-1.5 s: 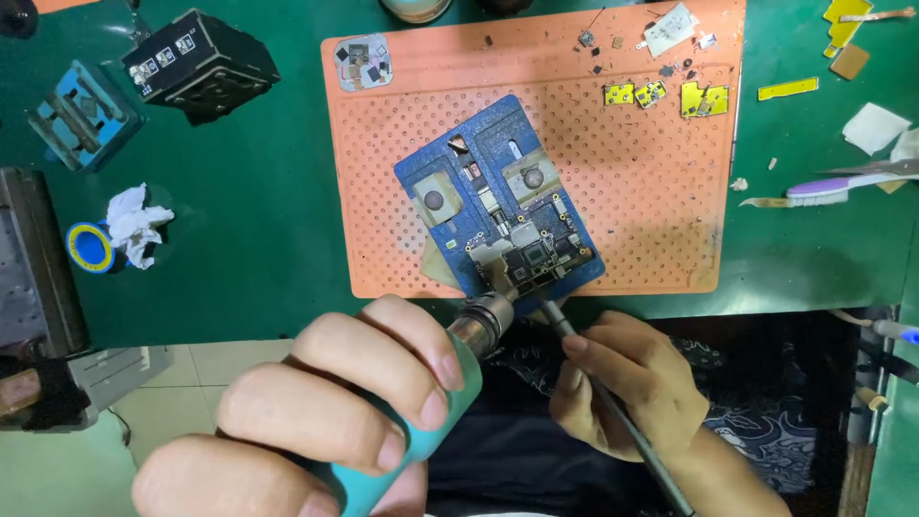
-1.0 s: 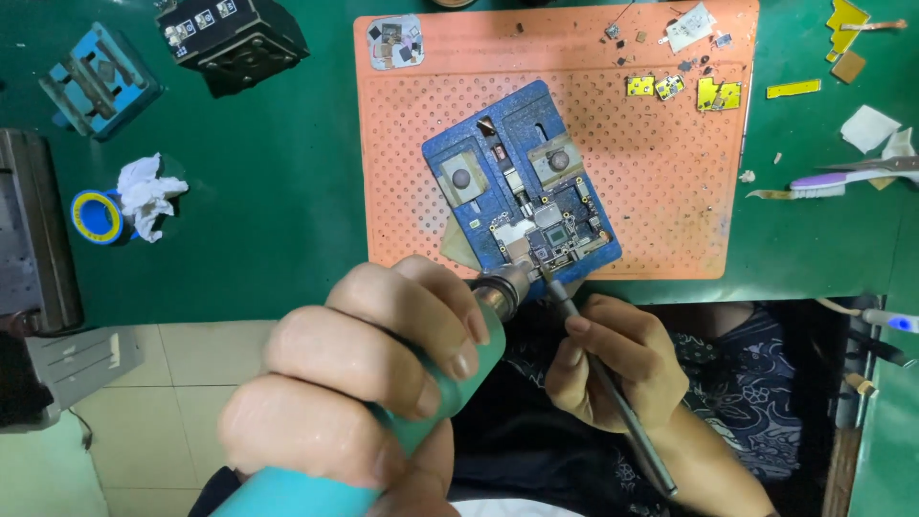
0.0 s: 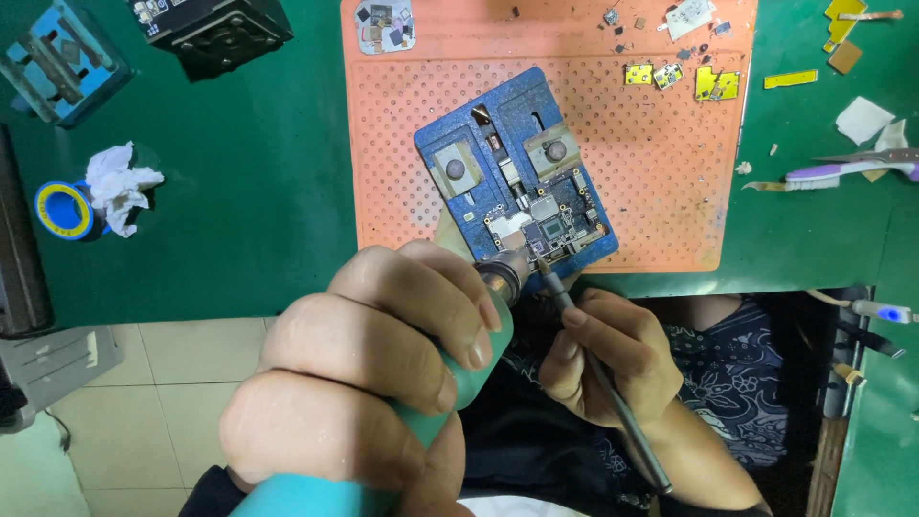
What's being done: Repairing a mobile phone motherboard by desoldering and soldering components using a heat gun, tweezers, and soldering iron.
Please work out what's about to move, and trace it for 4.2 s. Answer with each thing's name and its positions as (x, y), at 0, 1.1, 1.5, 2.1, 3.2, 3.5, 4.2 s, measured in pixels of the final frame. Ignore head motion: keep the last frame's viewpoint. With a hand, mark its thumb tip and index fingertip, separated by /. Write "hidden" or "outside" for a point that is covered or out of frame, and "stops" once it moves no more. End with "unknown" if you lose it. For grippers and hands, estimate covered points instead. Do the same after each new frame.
teal heat gun: (442, 391) (455, 372) (460, 380) (464, 379) (485, 369) (490, 369) (495, 373)
left hand: (398, 442)/(409, 464) (389, 434)/(421, 453) (389, 426)/(412, 455) (412, 444)/(430, 468) (443, 421)/(441, 453) (452, 443)/(449, 471) (461, 474)/(447, 493)

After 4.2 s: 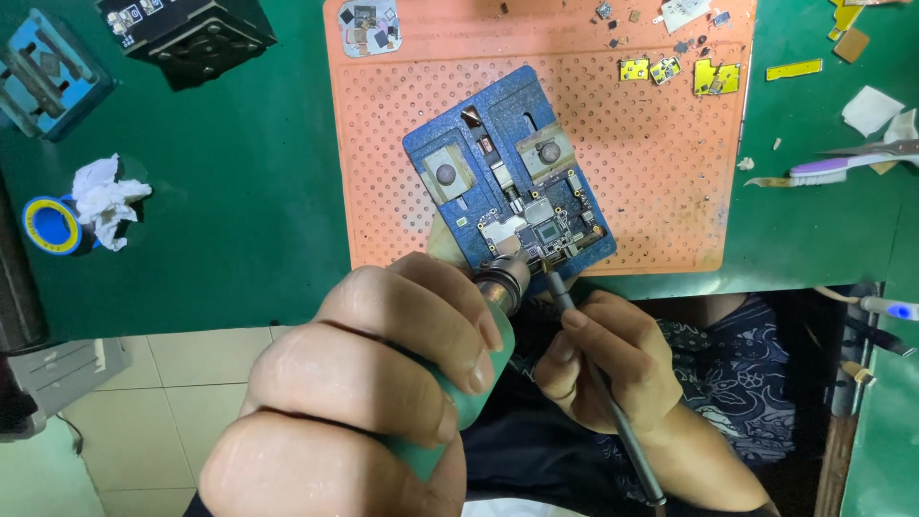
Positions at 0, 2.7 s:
left hand: outside (648, 499)/(640, 504)

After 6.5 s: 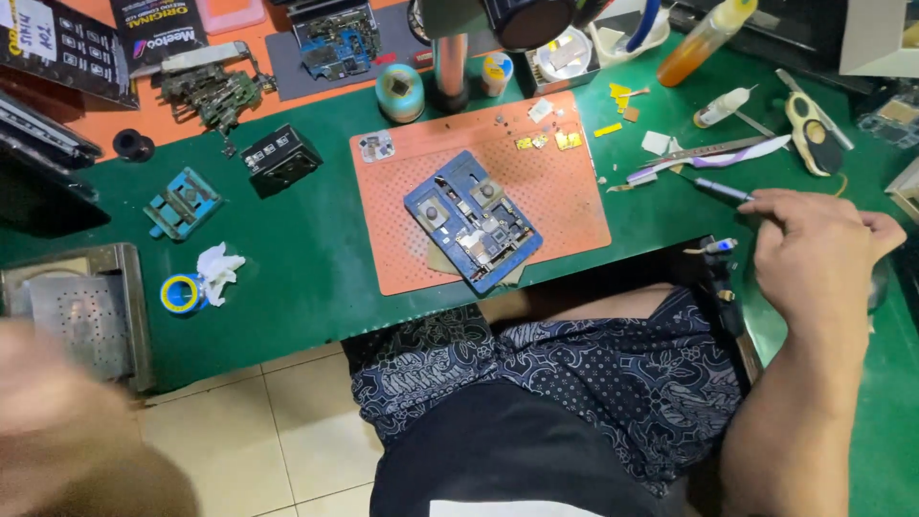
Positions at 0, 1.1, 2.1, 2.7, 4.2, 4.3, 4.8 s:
blue holder with phone motherboard: (472, 221) (503, 214) (470, 208) stops
stained beige cloth: (442, 258) (401, 260) (278, 257) stops
small needle-tip flux bottle: (722, 108) (722, 108) (722, 108) (739, 90) (519, 268) stops
right hand: (778, 225)/(739, 217) (473, 293)/(553, 203) (726, 244)/(739, 230) (706, 100)/(739, 102) (517, 268)/(524, 251) stops

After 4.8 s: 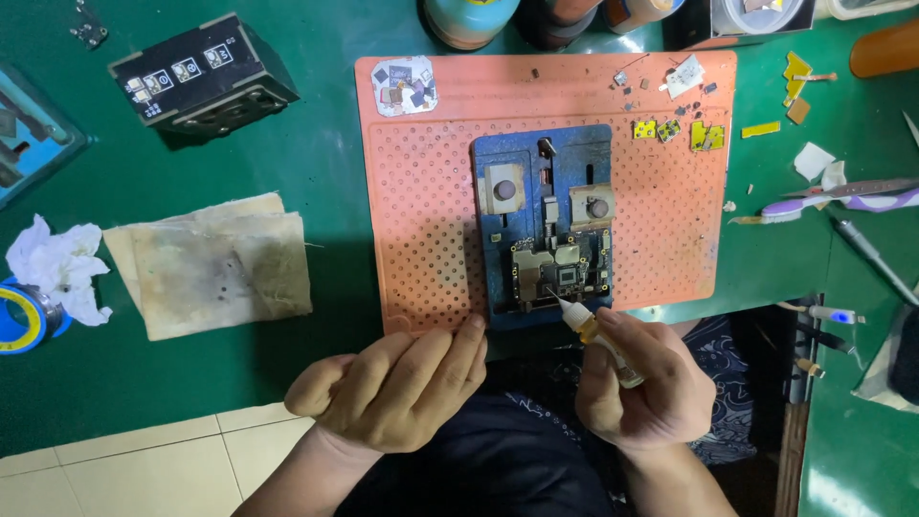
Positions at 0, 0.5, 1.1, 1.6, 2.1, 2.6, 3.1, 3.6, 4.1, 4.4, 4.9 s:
small needle-tip flux bottle: (602, 343) (603, 345) outside outside outside stops
copper solder wick strip: (814, 78) (814, 78) (814, 78) (814, 78) (814, 78) (814, 78) (809, 81) (738, 217) (661, 365) (611, 461) (680, 461)
left hand: (481, 341)/(476, 318) (480, 344)/(475, 318) (478, 354)/(473, 353) (503, 391)/(500, 381) (517, 393)/(515, 393) (521, 384)/(520, 378) (508, 419)/(510, 417) (479, 448)/(479, 445) outside outside outside
right hand: (602, 346)/(615, 318) (610, 347)/(619, 322) outside outside outside outside/(914, 218) (874, 143)/(854, 116) (878, 133)/(862, 141) (690, 392)/(691, 400) (611, 484)/(612, 497) (731, 476)/(745, 484)

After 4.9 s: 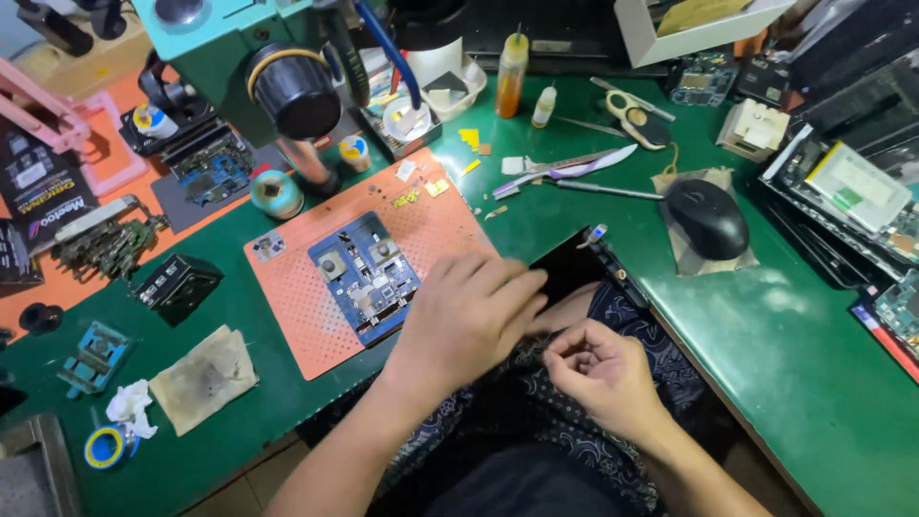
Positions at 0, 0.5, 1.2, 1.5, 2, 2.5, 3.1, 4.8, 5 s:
metal tweezers: (572, 162) (597, 152) (445, 369) (365, 439) (366, 472) (377, 455) (377, 477) (342, 375) (344, 376)
copper solder wick strip: (521, 369) (592, 361) (540, 387) (470, 421) (473, 417) (476, 409) (474, 425) (369, 324) (368, 325)
left hand: (542, 295)/(542, 277) (564, 160)/(572, 156) (457, 392)/(449, 363) (354, 460)/(344, 440) (377, 484)/(334, 483) (391, 464)/(351, 463) (403, 470)/(365, 479) (344, 398)/(321, 391) (340, 398)/(327, 394)
right hand: (546, 358)/(555, 358) (610, 379)/(596, 374) (558, 411)/(550, 404) (488, 431)/(474, 406) (477, 422)/(465, 417) (490, 421)/(477, 394) (485, 423)/(470, 391) unknown

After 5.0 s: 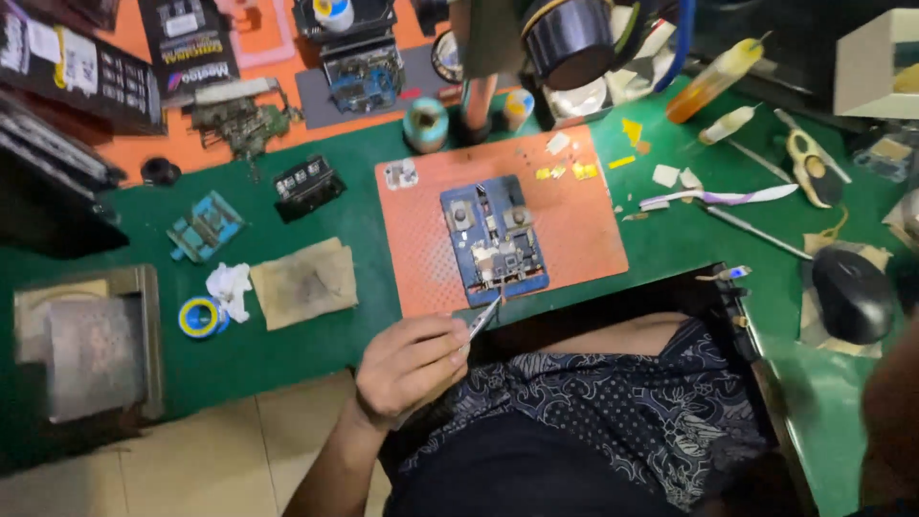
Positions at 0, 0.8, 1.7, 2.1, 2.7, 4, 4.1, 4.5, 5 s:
metal tweezers: (467, 337) (467, 303) (460, 297) (460, 298) (460, 295) (468, 299) stops
copper solder wick strip: (503, 293) (492, 267) (482, 264) (481, 266) (481, 265) (489, 269) stops
green-grip soldering iron: hidden (592, 307) (570, 300) (573, 304) (561, 309) stops
left hand: (472, 362)/(464, 355) (463, 325)/(458, 330) (453, 318)/(452, 328) (447, 324)/(450, 332) (451, 318)/(450, 329) (463, 319)/(454, 330) stops
right hand: outside/(884, 215) (567, 316)/(560, 290) (553, 314)/(550, 295) (557, 321)/(562, 290) (549, 317)/(536, 302) stops

